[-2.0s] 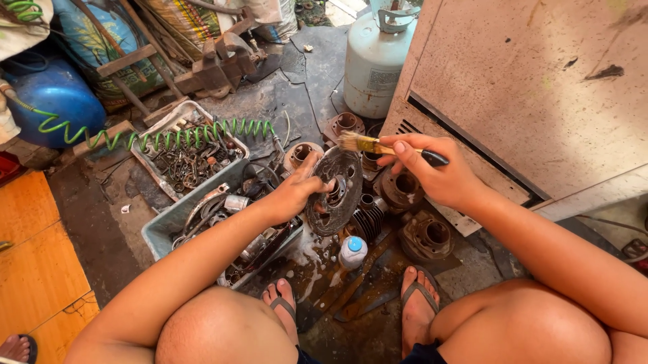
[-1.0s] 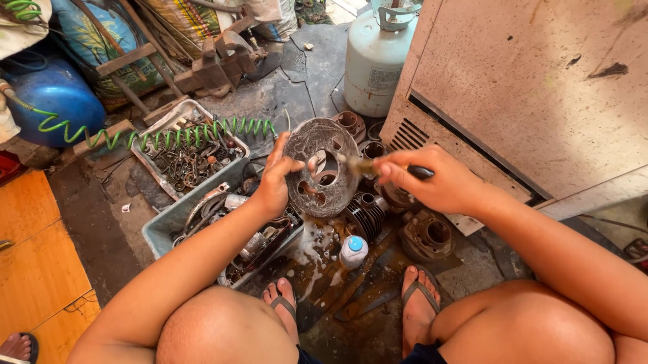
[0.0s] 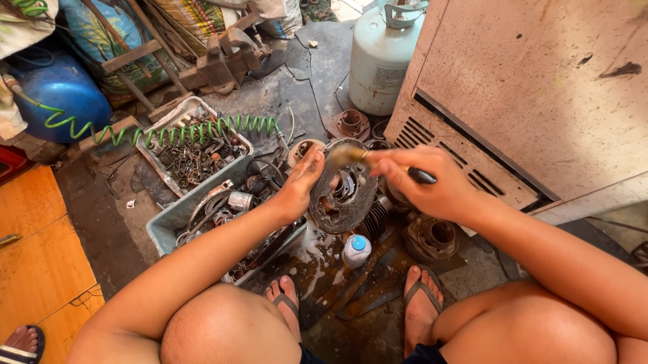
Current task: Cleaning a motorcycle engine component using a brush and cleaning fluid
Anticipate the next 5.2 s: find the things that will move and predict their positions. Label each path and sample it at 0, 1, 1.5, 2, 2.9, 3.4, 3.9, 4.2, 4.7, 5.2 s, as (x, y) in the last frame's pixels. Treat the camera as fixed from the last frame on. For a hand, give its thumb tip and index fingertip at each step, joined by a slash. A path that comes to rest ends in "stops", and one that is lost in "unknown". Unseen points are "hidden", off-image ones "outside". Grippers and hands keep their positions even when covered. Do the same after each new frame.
left hand: (317, 157)/(317, 148) (318, 150)/(314, 146) (309, 151)/(309, 147) (304, 149)/(306, 147) (300, 150)/(307, 154) (299, 150)/(307, 150) (302, 149)/(311, 148) (301, 152)/(310, 151) (305, 156)/(315, 155) (306, 157)/(318, 155)
right hand: (376, 177)/(362, 179) (383, 160)/(375, 163) (381, 173)/(374, 171) (375, 195)/(365, 201) (373, 191)/(358, 196) (374, 190)/(362, 194) (381, 176)/(378, 179) (380, 183)/(376, 187) (384, 168)/(369, 161) (382, 174)/(379, 178)

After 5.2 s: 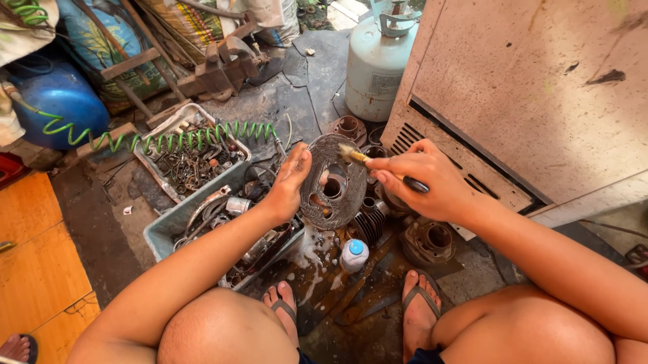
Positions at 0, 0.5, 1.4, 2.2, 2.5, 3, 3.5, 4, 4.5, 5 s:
left hand: (304, 160)/(315, 158) (305, 159)/(315, 158) (304, 159)/(312, 158) (302, 160)/(308, 159) (300, 161)/(307, 160) (297, 161)/(302, 160) (295, 156)/(300, 155) (296, 153)/(298, 153) stops
right hand: (378, 176)/(375, 180) (376, 186)/(368, 185) (375, 188)/(377, 200) (399, 148)/(380, 148) (394, 159)/(377, 155) (409, 136)/(390, 137) (396, 149)/(381, 162) (388, 156)/(378, 159) (383, 162)/(372, 172) (373, 196)/(360, 203)

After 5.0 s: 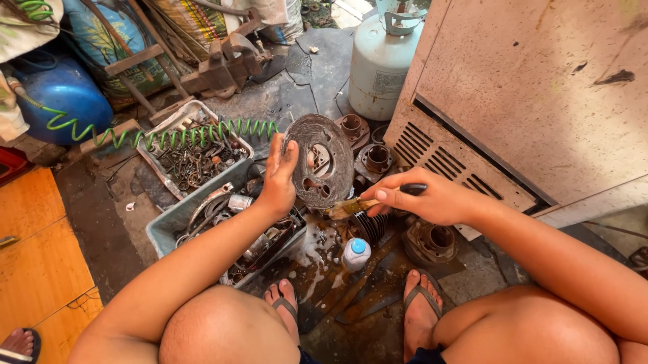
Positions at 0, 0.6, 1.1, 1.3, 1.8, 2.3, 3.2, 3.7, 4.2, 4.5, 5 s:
left hand: (295, 148)/(295, 150) (307, 147)/(302, 149) (309, 146)/(302, 150) (306, 148)/(319, 165) (313, 147)/(307, 148) (321, 162)/(315, 155) (319, 154)/(315, 153) (327, 163)/(327, 160) (318, 155)/(316, 153) (320, 152)/(339, 156) (318, 159)/(330, 166)
right hand: (374, 194)/(361, 201) (361, 204)/(345, 207) (360, 199)/(346, 196) (361, 200)/(345, 205) (371, 188)/(353, 191) (376, 175)/(358, 176) (362, 194)/(346, 189) (378, 169)/(362, 171) (363, 195)/(351, 199) (367, 175)/(355, 170) (382, 169)/(365, 165)

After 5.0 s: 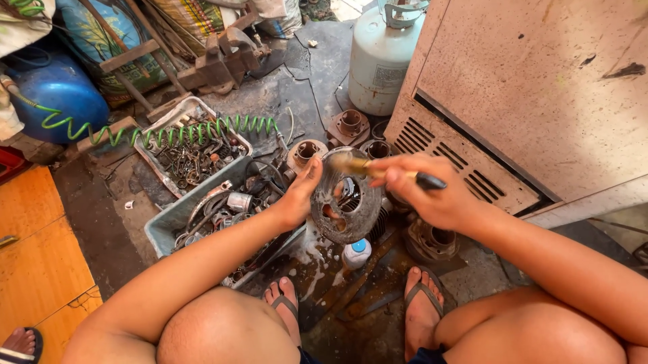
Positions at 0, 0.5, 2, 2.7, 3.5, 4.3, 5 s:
left hand: (321, 162)/(333, 169) (316, 158)/(315, 159) (318, 154)/(314, 148) unknown
right hand: (386, 173)/(369, 170) (369, 200)/(361, 208) (377, 176)/(363, 171) (388, 172)/(379, 176) (381, 181)/(366, 173) (377, 180)/(359, 178) (377, 193)/(369, 199)

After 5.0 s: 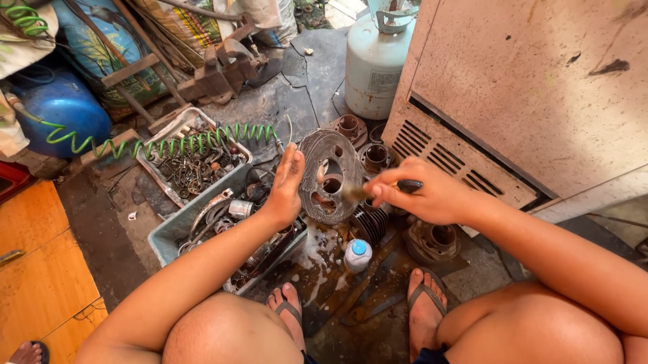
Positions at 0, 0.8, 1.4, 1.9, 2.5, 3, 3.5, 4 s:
left hand: (302, 152)/(296, 141) (305, 153)/(298, 143) (304, 151)/(297, 143) (305, 152)/(300, 145) (302, 153)/(297, 145) (307, 158)/(305, 149) (305, 155)/(299, 146) (290, 146)/(286, 140)
right hand: (372, 192)/(364, 198) (364, 192)/(350, 195) (369, 190)/(363, 192) (361, 208)/(344, 207) (367, 204)/(361, 213) (379, 178)/(373, 179) (385, 172)/(376, 173) (381, 173)/(376, 189)

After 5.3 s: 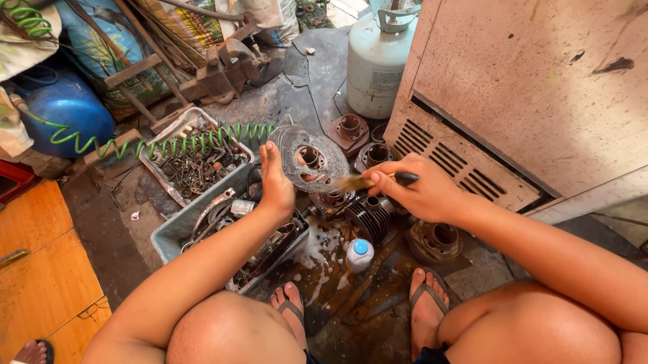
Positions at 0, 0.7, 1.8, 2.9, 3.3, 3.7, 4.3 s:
left hand: (267, 142)/(296, 149) (329, 183)/(327, 166) (289, 173)/(291, 150) (285, 156)/(278, 143) (280, 153)/(275, 143) (288, 156)/(294, 157) (305, 162)/(330, 171)
right hand: (372, 177)/(360, 177) (408, 141)/(387, 139) (406, 148)/(387, 157) (377, 185)/(366, 192) (371, 195)/(352, 201) (370, 199)/(353, 202) (380, 158)/(361, 153)

